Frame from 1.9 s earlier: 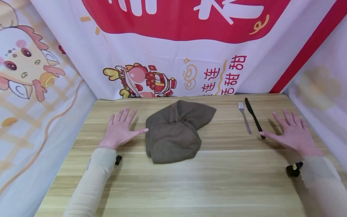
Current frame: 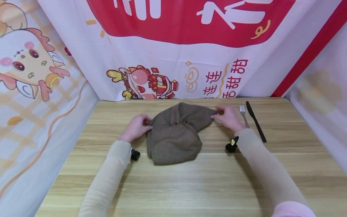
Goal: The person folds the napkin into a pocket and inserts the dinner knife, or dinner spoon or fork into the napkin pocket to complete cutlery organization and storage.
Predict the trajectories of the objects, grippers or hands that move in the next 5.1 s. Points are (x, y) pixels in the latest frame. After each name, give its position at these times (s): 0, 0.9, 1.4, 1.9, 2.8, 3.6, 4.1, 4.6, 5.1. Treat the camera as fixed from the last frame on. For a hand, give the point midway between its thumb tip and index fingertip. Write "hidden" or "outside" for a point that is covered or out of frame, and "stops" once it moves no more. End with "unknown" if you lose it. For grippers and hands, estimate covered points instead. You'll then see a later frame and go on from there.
brown cloth napkin: (177, 133) (181, 137) (189, 130) (192, 117) (181, 132) (181, 133) (181, 134) (190, 126) (190, 141)
left hand: (149, 124) (150, 130) (147, 125) (127, 102) (142, 118) (144, 126) (137, 153) (126, 124) (127, 164)
right hand: (211, 111) (222, 110) (239, 99) (265, 82) (225, 111) (222, 119) (236, 144) (245, 113) (246, 160)

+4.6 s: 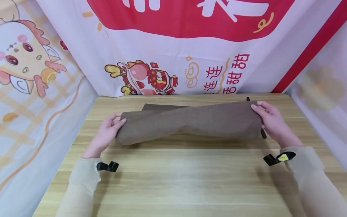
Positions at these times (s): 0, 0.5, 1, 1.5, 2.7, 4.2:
brown cloth napkin: (190, 122) (190, 138) (192, 140) (190, 159) (186, 150) (185, 152)
left hand: (125, 121) (126, 161) (125, 129) (136, 128) (151, 130) (115, 186)
right hand: (246, 110) (246, 156) unknown

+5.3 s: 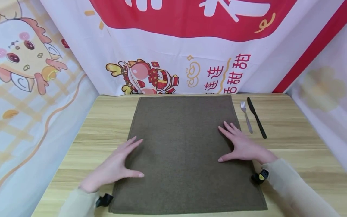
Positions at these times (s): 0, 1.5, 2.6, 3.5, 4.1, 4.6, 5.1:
left hand: (139, 156) (143, 107) (138, 101) (140, 100) (136, 100) (136, 104) (133, 97)
right hand: (217, 142) (229, 106) (228, 99) (228, 100) (233, 98) (236, 100) (240, 92)

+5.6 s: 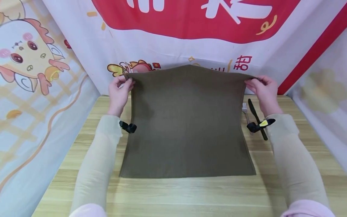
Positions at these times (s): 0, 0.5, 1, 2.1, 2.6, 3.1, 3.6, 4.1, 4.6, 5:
brown cloth napkin: (188, 124) (187, 126) (187, 128) (187, 138) (188, 139) (187, 140) (188, 139) (189, 134) stops
left hand: (129, 80) (127, 86) (126, 103) (122, 142) (128, 148) (128, 129) (133, 117) (133, 113) (131, 129) (130, 133)
right hand: (247, 79) (246, 80) (247, 97) (252, 140) (246, 152) (246, 131) (237, 122) (237, 111) (238, 129) (238, 124)

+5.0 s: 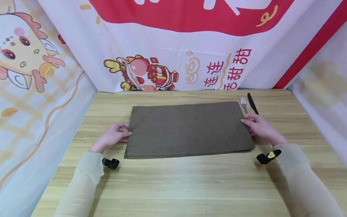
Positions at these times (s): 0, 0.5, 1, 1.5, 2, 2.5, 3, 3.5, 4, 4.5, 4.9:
brown cloth napkin: (188, 130) (188, 130) (188, 130) (187, 132) (180, 134) (178, 134) (178, 133) (180, 133) (181, 134) (177, 133) (177, 133)
left hand: (128, 130) (129, 139) (124, 146) (124, 154) (115, 152) (132, 129) (170, 116) (201, 100) (223, 93) (225, 109) (225, 107)
right hand: (238, 120) (238, 129) (240, 132) (237, 133) (232, 137) (233, 136) (236, 139) (235, 146) stops

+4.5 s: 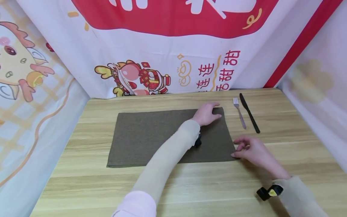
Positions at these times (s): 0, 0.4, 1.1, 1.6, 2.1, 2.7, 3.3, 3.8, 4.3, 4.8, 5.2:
brown cloth napkin: (171, 136) (171, 136) (172, 136) (174, 135) (179, 135) (187, 134) (214, 128) (208, 134) (191, 132) (187, 131) (188, 134)
left hand: (218, 109) (218, 108) (215, 106) (212, 101) (210, 97) (211, 95) (218, 92) (204, 88) (180, 92) (163, 106) (159, 110)
right hand: (230, 148) (229, 148) (229, 148) (226, 144) (229, 145) (241, 142) (271, 120) (240, 131) (200, 141) (176, 149) (166, 155)

